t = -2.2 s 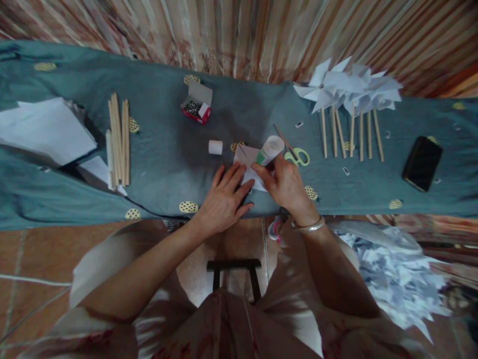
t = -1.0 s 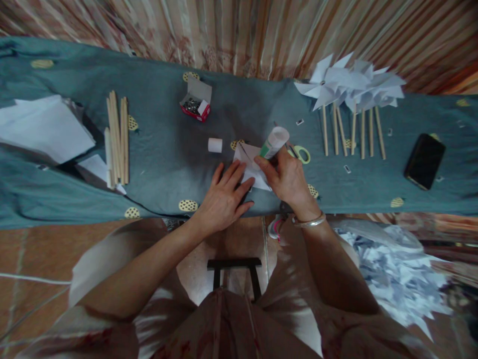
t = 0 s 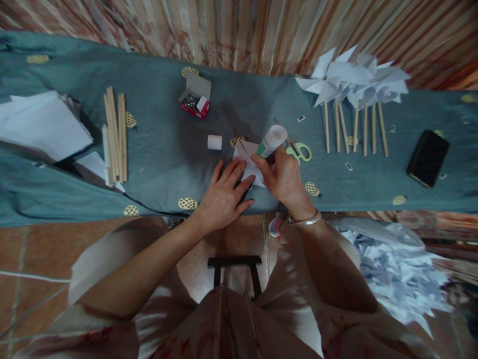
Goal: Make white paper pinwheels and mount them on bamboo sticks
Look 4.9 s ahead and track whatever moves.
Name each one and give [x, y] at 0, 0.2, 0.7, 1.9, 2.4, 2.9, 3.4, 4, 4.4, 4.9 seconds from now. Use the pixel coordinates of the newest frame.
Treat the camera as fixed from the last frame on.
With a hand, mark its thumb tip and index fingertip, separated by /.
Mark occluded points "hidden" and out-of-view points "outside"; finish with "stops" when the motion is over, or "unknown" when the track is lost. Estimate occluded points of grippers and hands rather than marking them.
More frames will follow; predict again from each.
white and green glue stick: [272, 142] [273, 141] [275, 143] [275, 140] [303, 139] [295, 145] [288, 141] [270, 150] [269, 152] [260, 155]
white glue stick cap: [214, 142] [214, 142] [214, 142] [214, 142] [214, 142] [215, 145] [232, 157] [232, 158] [232, 158] [230, 165]
left hand: [253, 202]/[254, 179] [253, 202]/[254, 179] [252, 201]/[254, 179] [252, 202]/[253, 179] [252, 201]/[256, 176] [213, 156]/[218, 136] [236, 168]/[230, 153] [238, 170]/[230, 153] [239, 170]/[232, 154] [236, 175]/[231, 159]
right hand: [253, 156]/[260, 156] [254, 155]/[260, 155] [255, 158]/[262, 158] [256, 156]/[265, 155] [296, 135]/[289, 148] [298, 133]/[281, 142] [294, 135]/[287, 144] [277, 142]/[275, 148] [276, 143]/[273, 151] [265, 147]/[259, 156]

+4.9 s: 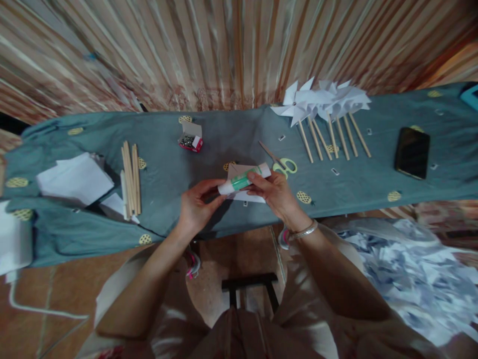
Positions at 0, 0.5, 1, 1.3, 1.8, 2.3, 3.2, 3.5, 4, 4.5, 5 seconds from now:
white and green glue stick: [247, 177] [209, 170] [197, 174] stops
white glue stick cap: [224, 188] [189, 185] [181, 186] stops
white pinwheel paper square: [245, 190] [245, 190] [248, 183] [249, 182] [251, 186] [251, 196] [254, 197] [254, 197] [254, 197] stops
left hand: [231, 196]/[225, 183] [207, 182]/[202, 171] [234, 201]/[234, 189] [252, 202]/[253, 195] [249, 203]/[249, 203] [249, 216]/[252, 211] stops
right hand: [248, 172]/[248, 177] [255, 171]/[253, 171] [267, 186]/[254, 182] [268, 190]/[253, 184] [263, 202]/[255, 192] [259, 205]/[257, 208] [261, 205]/[258, 207] [261, 205]/[258, 207] [261, 205]/[258, 208] [262, 204]/[248, 200] [261, 206]/[248, 204]

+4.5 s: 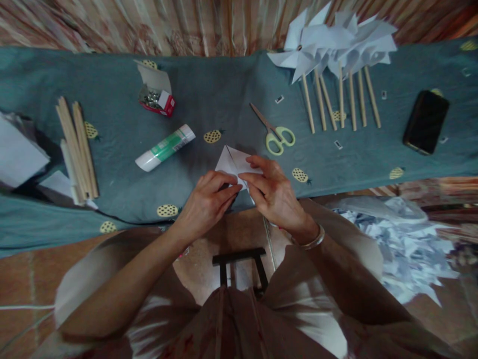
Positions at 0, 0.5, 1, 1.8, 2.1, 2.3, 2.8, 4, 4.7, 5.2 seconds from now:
left hand: [236, 195]/[244, 189] [236, 195]/[242, 192] [235, 195]/[240, 193] [226, 188]/[230, 183] [239, 202]/[240, 196] [237, 199]/[240, 195] [231, 197]/[235, 197] [236, 204]/[239, 202] stops
right hand: [250, 184]/[233, 180] [249, 186]/[234, 184] [245, 187]/[230, 183] [258, 180]/[244, 175] [256, 181]/[244, 177] [258, 182]/[245, 177] [251, 192]/[245, 187] [242, 188]/[243, 187] [243, 189]/[234, 189] [241, 195]/[226, 188]

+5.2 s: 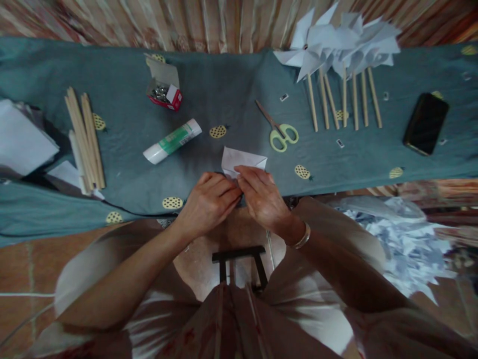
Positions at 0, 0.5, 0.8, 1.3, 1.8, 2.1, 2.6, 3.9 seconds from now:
left hand: [240, 196]/[240, 195] [229, 188]/[235, 185] [218, 176]/[223, 176] [233, 191]/[234, 182] [232, 189]/[236, 185] [230, 190]/[234, 187] [233, 200]/[239, 192] [236, 198]/[241, 192]
right hand: [244, 189]/[230, 182] [264, 176]/[250, 160] [261, 180]/[246, 171] [256, 179]/[242, 172] [258, 185]/[242, 173] [254, 184]/[245, 180] [245, 184]/[244, 192] [247, 182]/[244, 188]

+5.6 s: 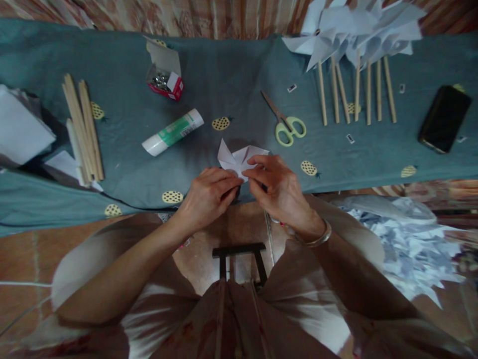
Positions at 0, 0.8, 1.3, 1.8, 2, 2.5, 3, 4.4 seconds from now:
left hand: [237, 187]/[244, 183] [237, 187]/[244, 183] [237, 188]/[243, 182] [228, 181]/[233, 177] [226, 182]/[230, 179] [239, 203]/[240, 195] [239, 203]/[243, 197] [226, 193]/[230, 193]
right hand: [253, 178]/[240, 180] [249, 180]/[234, 176] [251, 181]/[238, 172] [264, 168]/[257, 152] [262, 169]/[259, 153] [246, 169]/[250, 153] [239, 163]/[244, 151] [266, 194]/[249, 184]

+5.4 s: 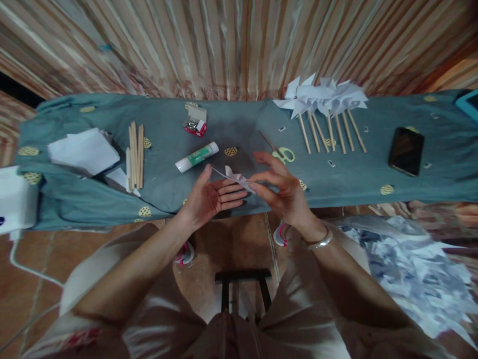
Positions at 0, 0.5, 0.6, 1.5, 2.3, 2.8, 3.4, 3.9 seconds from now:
white pinwheel paper square: [237, 179] [238, 178] [238, 177] [237, 179] [227, 168] stops
left hand: [211, 164]/[238, 183] [233, 168]/[234, 174] [238, 174]/[235, 176] [240, 180]/[236, 171] [231, 170]/[227, 164] stops
right hand: [250, 185]/[246, 185] [251, 194]/[244, 196] [252, 194]/[246, 196] [240, 187]/[237, 186] [240, 185]/[234, 183] [232, 183]/[231, 182] [234, 180]/[233, 182] [236, 176]/[234, 179]

